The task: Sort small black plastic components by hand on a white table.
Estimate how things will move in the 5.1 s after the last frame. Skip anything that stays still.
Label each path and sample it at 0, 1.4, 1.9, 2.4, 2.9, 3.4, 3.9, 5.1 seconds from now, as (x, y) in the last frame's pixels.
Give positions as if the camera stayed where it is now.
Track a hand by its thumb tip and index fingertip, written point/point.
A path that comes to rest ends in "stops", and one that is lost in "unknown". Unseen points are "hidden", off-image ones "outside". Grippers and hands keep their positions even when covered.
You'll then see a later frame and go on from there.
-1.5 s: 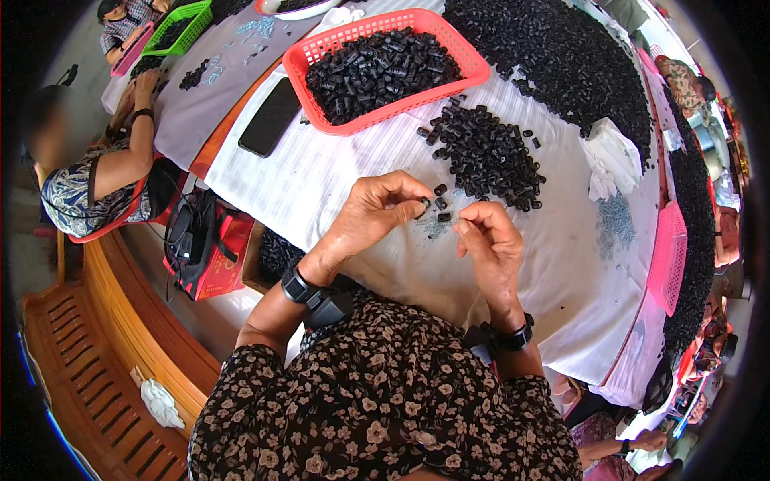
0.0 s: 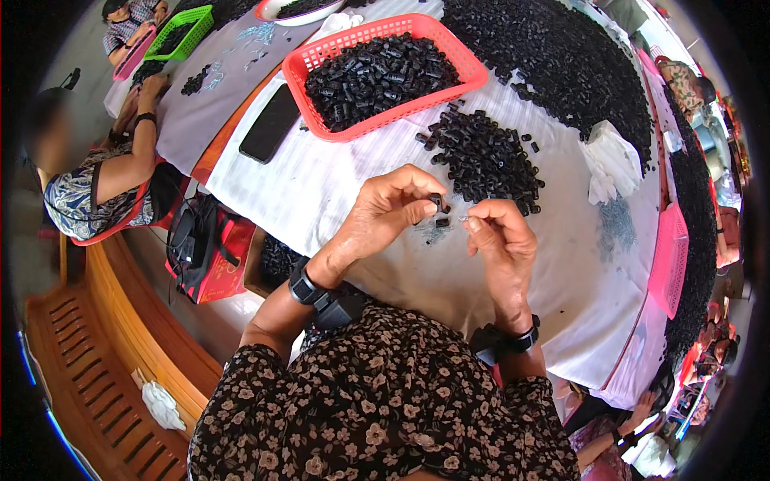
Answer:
small black plastic cap: (436, 201) (416, 262) (404, 246) (384, 233) (383, 222) (400, 220) (400, 216) (408, 222)
small black plastic piece: hidden (404, 194) (404, 194) hidden hidden hidden (426, 209) (415, 219)
left hand: (434, 207)/(440, 192) (410, 268)/(412, 260) (401, 251)/(400, 245) (377, 241)/(381, 229) (381, 229)/(385, 221) (398, 227)/(401, 218) (392, 219)/(400, 211) (406, 229)/(409, 220)
right hand: (470, 222)/(473, 215) (426, 258)/(428, 257) (414, 241)/(420, 247) (405, 200)/(403, 196) (410, 192)/(405, 185) (416, 214)/(411, 202) (432, 209)/(424, 199) (422, 222)/(418, 215)

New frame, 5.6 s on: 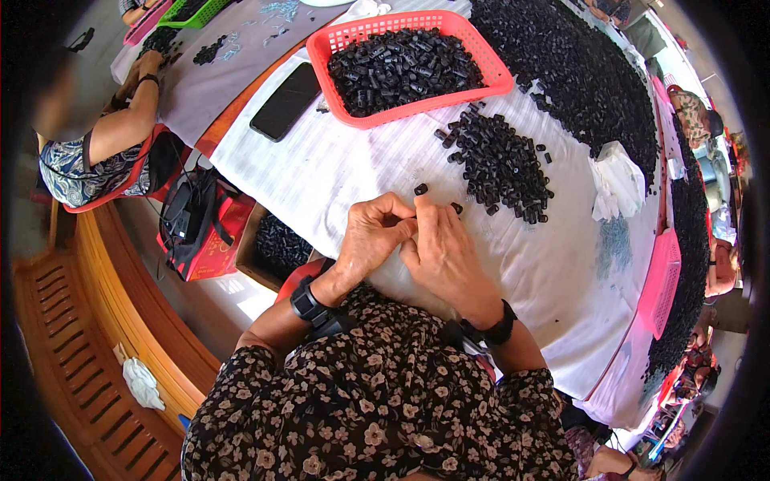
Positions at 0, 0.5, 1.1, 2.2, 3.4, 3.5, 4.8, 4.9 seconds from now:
small black plastic cap: (421, 189) (421, 189) (421, 189) (421, 189) (438, 201) (440, 204) (434, 233) (431, 237)
left hand: (417, 223)/(415, 221) (409, 218)/(409, 223) (402, 198)/(399, 197) (399, 60)/(388, 51) (437, 209)/(440, 200) (438, 211)/(442, 200) (428, 230)/(427, 227) (425, 237)/(425, 234)
right hand: (419, 233)/(420, 202) (412, 230)/(408, 216) (463, 218)/(468, 205) (472, 206)/(473, 200) (466, 214)/(468, 207) (465, 216)/(467, 208) (441, 238)/(446, 236) (439, 241)/(445, 239)

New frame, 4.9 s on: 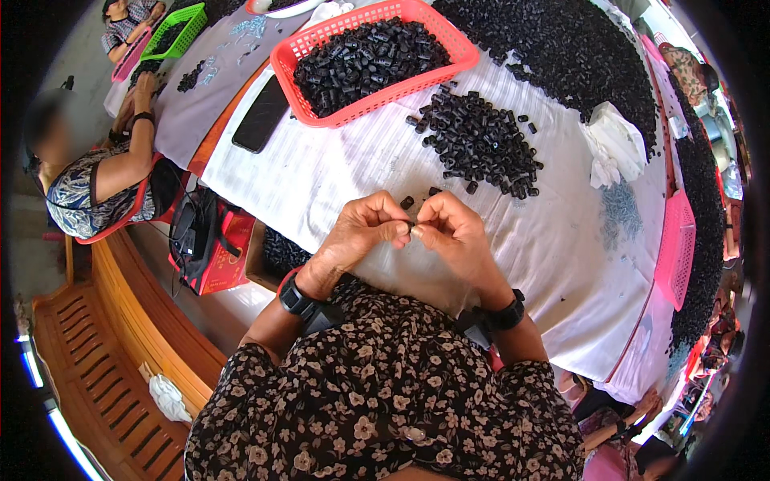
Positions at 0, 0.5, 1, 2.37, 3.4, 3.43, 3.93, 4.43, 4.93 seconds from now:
small black plastic cap: (410, 225) (402, 243) (395, 254) (397, 238) (402, 226) (403, 226) (403, 220) (404, 215) (405, 209)
left hand: (405, 225)/(405, 222) (397, 239)/(399, 240) (392, 254)/(393, 250) (391, 240)/(396, 235) (400, 229)/(403, 225) (401, 230)/(403, 225) (404, 222)/(404, 225) (408, 219)/(408, 222) (399, 208)/(399, 208)
right hand: (419, 228)/(425, 226) (410, 242)/(416, 242) (399, 257)/(410, 262) (462, 175)/(458, 170) (417, 226)/(415, 221) (417, 227)/(415, 221) (408, 234)/(405, 213) (410, 230)/(410, 216) (454, 189)/(452, 187)

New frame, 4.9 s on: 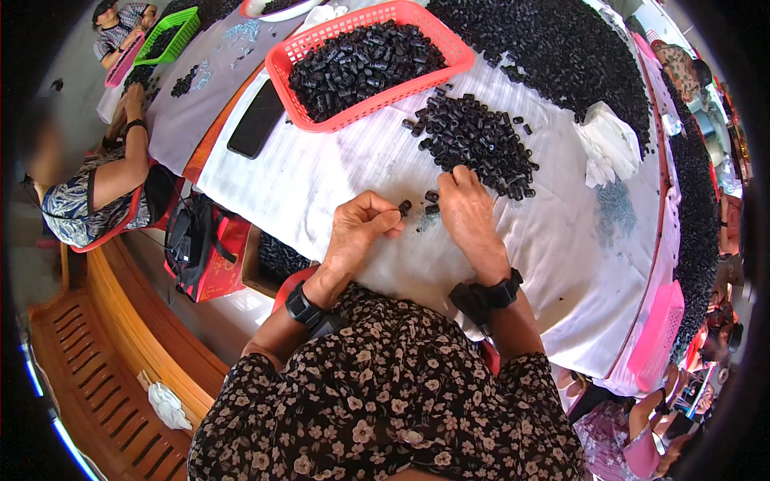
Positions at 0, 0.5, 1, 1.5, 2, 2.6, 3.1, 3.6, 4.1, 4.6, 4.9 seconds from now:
small black plastic cap: hidden hidden hidden (425, 169) (405, 176) (410, 180) (413, 190) (413, 194) (413, 208) (409, 229) (409, 224)
left hand: (396, 212)/(395, 212) (350, 88)/(345, 84) (411, 135)/(418, 128) (415, 174)/(419, 166) (391, 172)/(400, 162) (411, 182)/(413, 174) (409, 191)/(413, 183) (409, 198)/(414, 189) (410, 212)/(414, 203) (406, 228)/(411, 224) (402, 224)/(409, 218)
right hand: (450, 191)/(448, 190) (447, 183)/(453, 179) (460, 181)/(463, 166) (459, 179)/(460, 165) (465, 178)/(464, 164) (442, 187)/(441, 183) (438, 193)/(440, 188) (434, 195)/(435, 191) (421, 209)/(427, 207) (416, 233)/(424, 234) (414, 226)/(420, 229)

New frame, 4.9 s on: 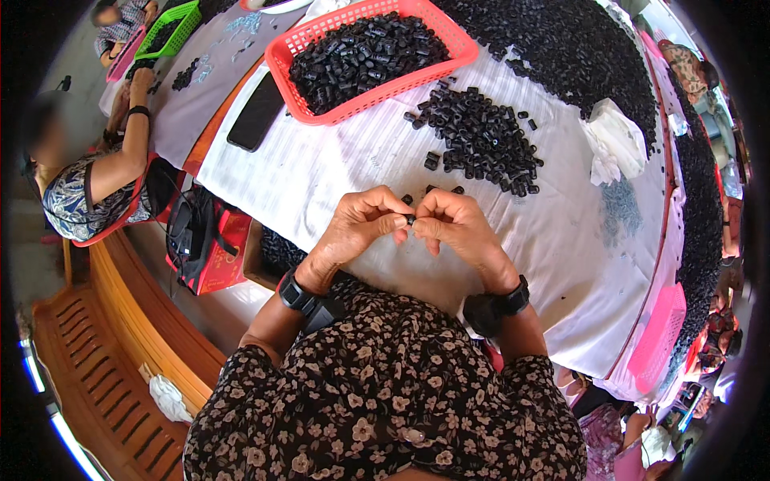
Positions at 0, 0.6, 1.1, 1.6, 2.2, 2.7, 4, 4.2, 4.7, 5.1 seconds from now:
small black plastic cap: (410, 219) (406, 220) (363, 188) (370, 195) (373, 196) (376, 198) (394, 201) (402, 204) (406, 209) hidden
left hand: (403, 219)/(411, 214) (401, 222)/(406, 218) (354, 189)/(365, 184) (357, 193)/(369, 190) (361, 194)/(373, 192) (363, 195)/(373, 193) (386, 202)/(392, 196) (394, 205)/(399, 201) (401, 212)/(404, 209) (400, 210)/(399, 214)
right hand: (416, 222)/(422, 225) (411, 217)/(420, 223) (475, 161)/(474, 147) (463, 166)/(468, 157) (430, 170)/(428, 156) (484, 163)/(483, 156) (420, 204)/(419, 192) (422, 205)/(420, 198) (419, 212)/(419, 203) (403, 223)/(406, 202)

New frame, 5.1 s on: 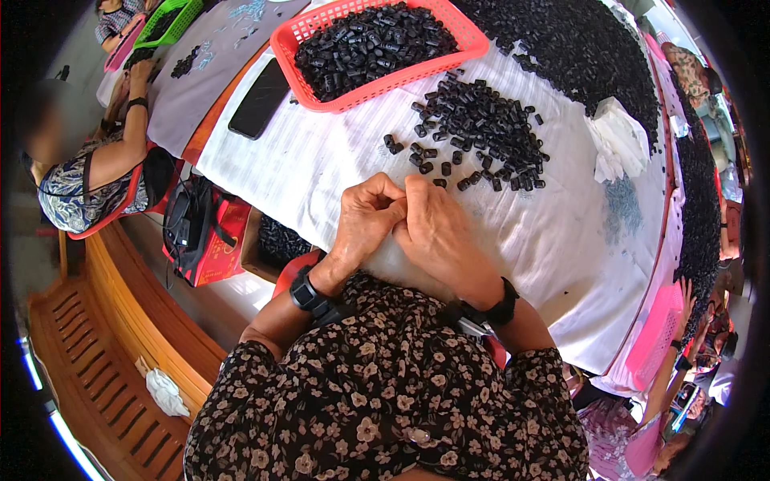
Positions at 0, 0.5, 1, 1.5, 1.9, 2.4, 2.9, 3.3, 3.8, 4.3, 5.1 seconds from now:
small black plastic cap: hidden hidden hidden hidden hidden hidden (439, 180) (429, 187) (430, 194) (426, 204) (413, 218)
left hand: (407, 200)/(405, 204) (405, 192)/(404, 195) (381, 135)/(378, 140) (366, 21)/(360, 16) (398, 115)/(404, 111) (440, 169)/(445, 162) (436, 182)/(435, 174) (421, 187)/(429, 176) (424, 202)/(430, 186) (423, 209)/(428, 201) (402, 213)/(413, 212)
right hand: (409, 213)/(413, 192) (414, 201)/(414, 190) (482, 211)/(484, 209) (470, 188)/(470, 176) (480, 180)/(489, 182) (479, 181)/(486, 179) (473, 190)/(475, 183) (458, 179)/(462, 168) (443, 187)/(447, 181) (440, 207)/(439, 202) (460, 146)/(455, 137)

